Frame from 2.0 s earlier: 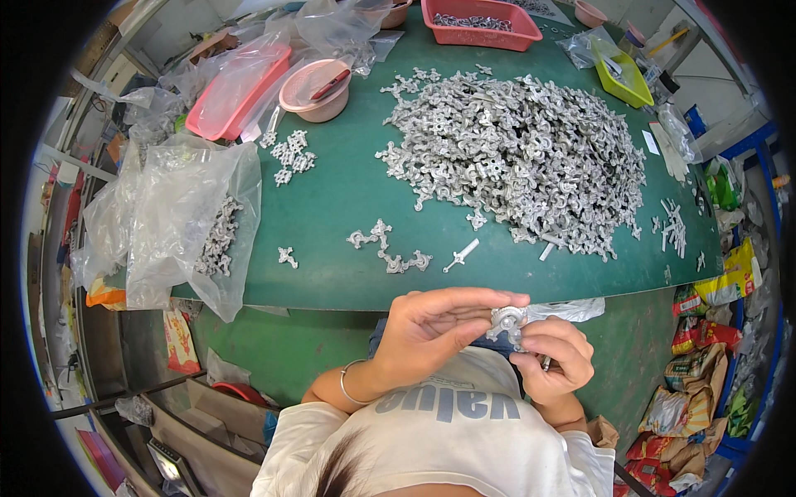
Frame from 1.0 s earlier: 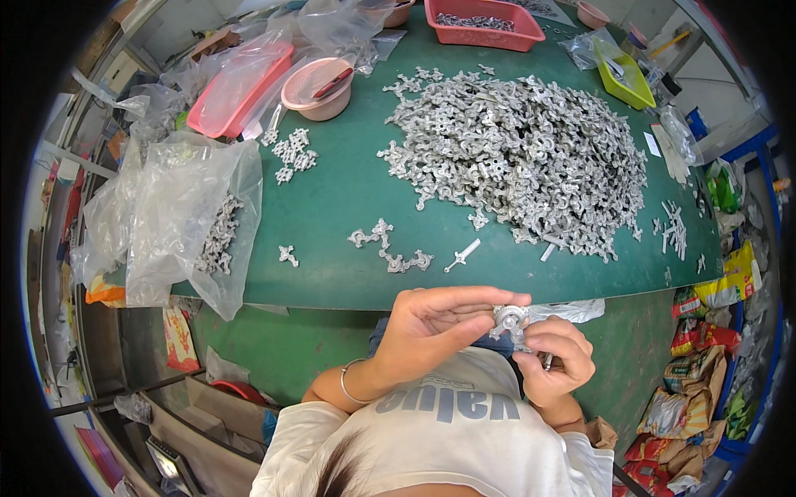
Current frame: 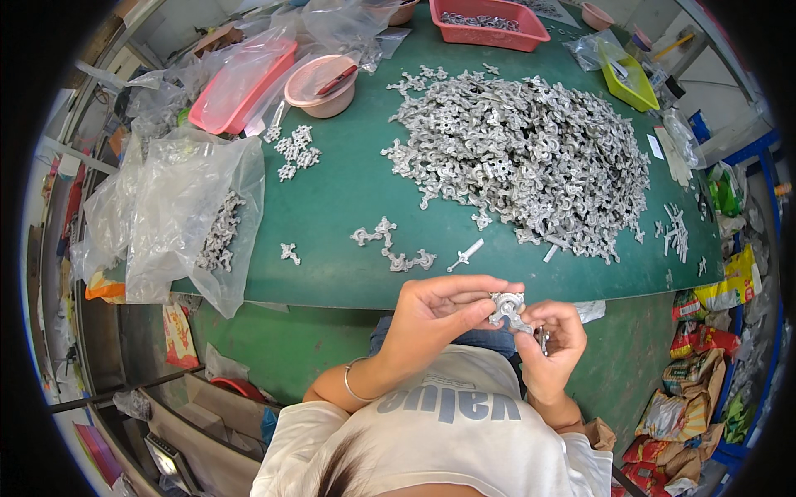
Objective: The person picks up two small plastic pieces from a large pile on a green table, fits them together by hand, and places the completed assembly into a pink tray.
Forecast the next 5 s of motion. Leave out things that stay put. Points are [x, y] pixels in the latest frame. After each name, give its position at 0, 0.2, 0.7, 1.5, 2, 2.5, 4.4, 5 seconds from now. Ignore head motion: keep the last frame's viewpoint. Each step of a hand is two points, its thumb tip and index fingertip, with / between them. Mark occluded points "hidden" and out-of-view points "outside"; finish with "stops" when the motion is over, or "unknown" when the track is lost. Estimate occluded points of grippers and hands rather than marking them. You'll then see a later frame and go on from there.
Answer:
gray plastic cross piece with round hub: [507, 309] [498, 299] [506, 279] [489, 308] [506, 341] [521, 336] [518, 359] [515, 364]
gray plastic cross piece with round hub: [362, 235] [362, 235] [359, 236] [447, 282] [470, 307] [479, 309] [460, 334] [455, 338]
left hand: [489, 304]/[501, 284] [474, 297]/[487, 272] [365, 243]/[357, 224] [456, 300]/[452, 257] [464, 326]/[468, 280] [466, 326]/[473, 283] [460, 340]/[480, 295] [461, 344]/[478, 296]
right hand: [513, 333]/[529, 312] [523, 310]/[521, 289] [521, 265]/[520, 279] [485, 287]/[478, 294] [502, 320]/[499, 331] [502, 330]/[500, 334] [478, 366]/[490, 354] [474, 370]/[487, 358]

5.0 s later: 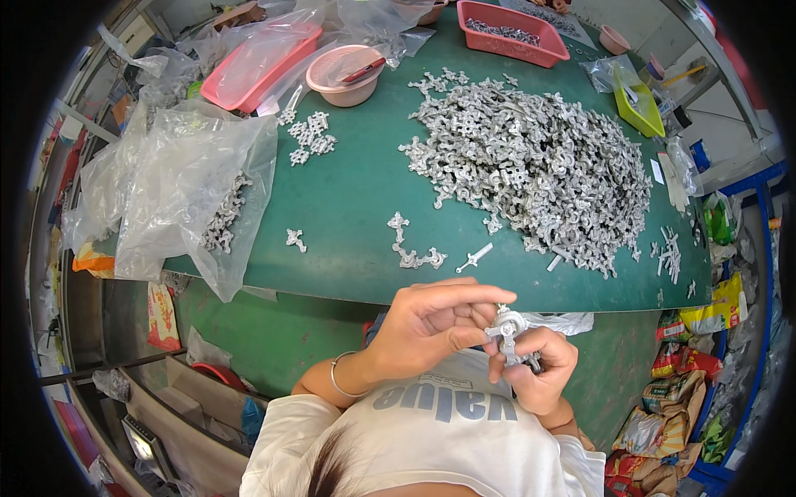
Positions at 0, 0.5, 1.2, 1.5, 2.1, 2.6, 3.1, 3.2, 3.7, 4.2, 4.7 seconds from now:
gray plastic cross piece with round hub: [509, 328] [513, 329] [522, 327] [526, 328] stops
left hand: [490, 339]/[507, 294] [501, 339]/[514, 295] [501, 339]/[523, 295] [504, 339]/[530, 297] [509, 341]/[533, 299] [510, 342]/[530, 298] stops
right hand: [493, 367]/[507, 356] [500, 368]/[509, 358] [520, 365]/[519, 358] [521, 368]/[523, 360] [545, 357]/[529, 355] [549, 353]/[532, 350] [557, 348]/[537, 342] [558, 348]/[538, 342] [559, 344]/[538, 338] [545, 350]/[537, 347] [540, 349]/[532, 345]

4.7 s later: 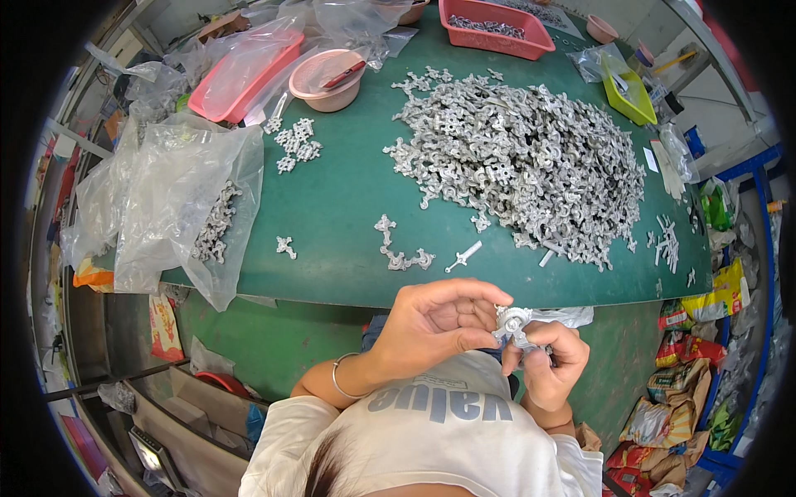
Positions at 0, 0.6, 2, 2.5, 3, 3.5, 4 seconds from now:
gray plastic cross piece with round hub: [512, 324] [510, 322] [519, 331] [536, 329] [538, 325] [533, 310] [522, 310]
left hand: [491, 340]/[508, 296] [493, 333]/[508, 289] [500, 326]/[525, 296] [509, 332]/[530, 298] [511, 336]/[531, 291] [499, 319]/[519, 282] [500, 331]/[523, 289]
right hand: [526, 350]/[518, 346] [516, 356]/[515, 346] [514, 351]/[512, 346] [537, 338]/[524, 338] [538, 333]/[527, 334] [524, 334]/[515, 334] [503, 334]/[525, 320]

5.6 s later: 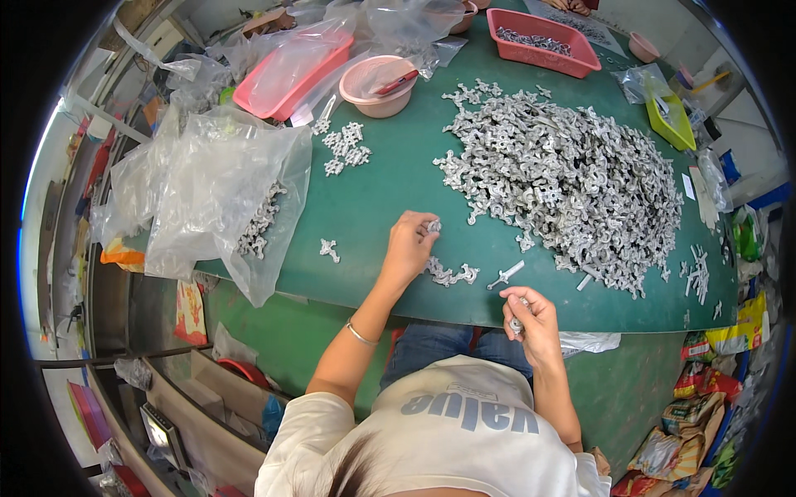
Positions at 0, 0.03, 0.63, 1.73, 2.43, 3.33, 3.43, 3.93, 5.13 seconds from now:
gray plastic cross piece with round hub: [517, 322] [517, 322] [567, 335] hidden hidden [514, 292] [499, 289] [501, 287] [550, 350]
gray plastic cross piece with round hub: [432, 227] [429, 225] [529, 302] [535, 328] [537, 331] [456, 285] [449, 281] [420, 265] [420, 265]
gray plastic cross piece with round hub: [468, 273] [468, 273] [468, 273] [468, 273] [468, 273] [468, 273] [468, 273] [477, 275] [513, 333]
left hand: [439, 237]/[437, 217] [444, 237]/[441, 217] [512, 317]/[522, 276] [515, 329]/[520, 326] [514, 321]/[517, 331] [435, 280]/[439, 257] [432, 281]/[436, 259] [466, 286]/[470, 263] [495, 335]/[507, 316]
right hand: [512, 297]/[503, 294] [513, 297]/[505, 291] [546, 322]/[544, 325] [564, 334]/[550, 345] [568, 338]/[546, 349] [496, 288]/[495, 274] [487, 286]/[489, 267] [488, 283]/[491, 269] [522, 337]/[519, 332]

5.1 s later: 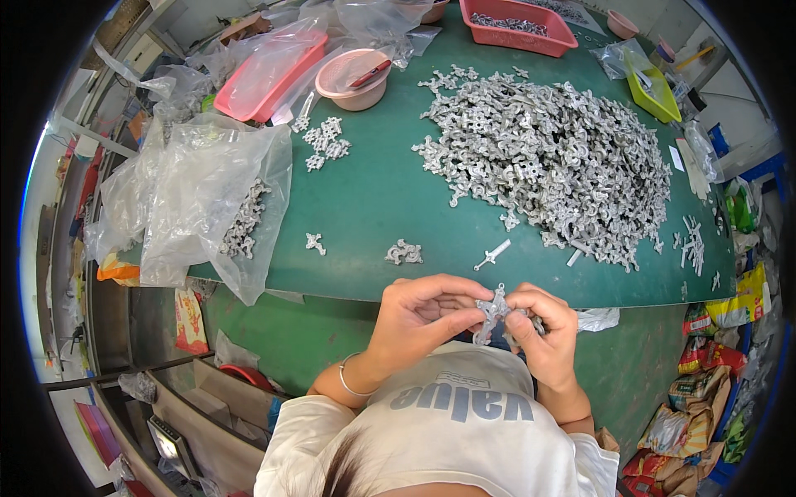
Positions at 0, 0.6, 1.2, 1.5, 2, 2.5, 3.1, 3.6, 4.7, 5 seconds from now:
gray plastic cross piece with round hub: [537, 326] [523, 339] [541, 342] [540, 348] [550, 356] [560, 364] [557, 368] [555, 367] hidden hidden
gray plastic cross piece with round hub: [495, 309] [521, 311] [516, 307] [517, 309] [518, 313] [534, 327] [534, 330] [530, 328] [538, 327] [539, 327]
left hand: [477, 313]/[487, 293] [489, 300]/[483, 302] [492, 316]/[502, 291] [491, 312]/[503, 294] [491, 311]/[504, 298] [517, 311]/[534, 306] [520, 314]/[537, 311] [520, 312]/[537, 310] [515, 314]/[530, 310] unknown
right hand: [506, 314]/[503, 309] [522, 310]/[513, 306] [546, 301]/[543, 314] [546, 313]/[544, 325] [550, 325]/[543, 330] [526, 365]/[540, 354] [517, 374]/[536, 359] [513, 372]/[534, 357] [547, 354]/[551, 345] [553, 350]/[552, 344]

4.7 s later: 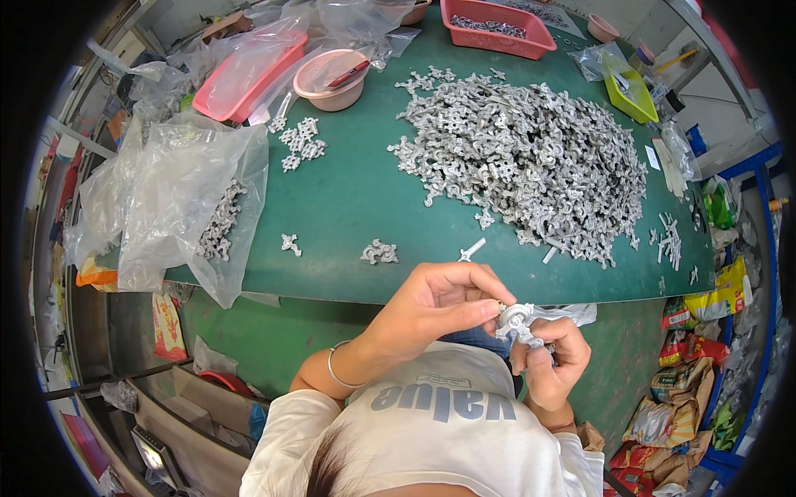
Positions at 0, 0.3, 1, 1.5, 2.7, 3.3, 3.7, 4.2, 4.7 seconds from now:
gray plastic cross piece with round hub: hidden hidden [506, 309] [521, 298] stops
gray plastic cross piece with round hub: [516, 321] [517, 321] [398, 254] hidden hidden hidden hidden hidden hidden
handful of gray plastic cross pieces: hidden hidden hidden [498, 146] [449, 177] [465, 182] [420, 210] [404, 210] [404, 210]
right hand: [527, 348]/[530, 339] [532, 344]/[531, 338] [498, 281]/[485, 270] [523, 267]/[514, 264] [520, 272]/[513, 270] [518, 272]/[510, 270] [517, 275]/[512, 273] [519, 274]/[512, 272] [525, 274]/[517, 271]

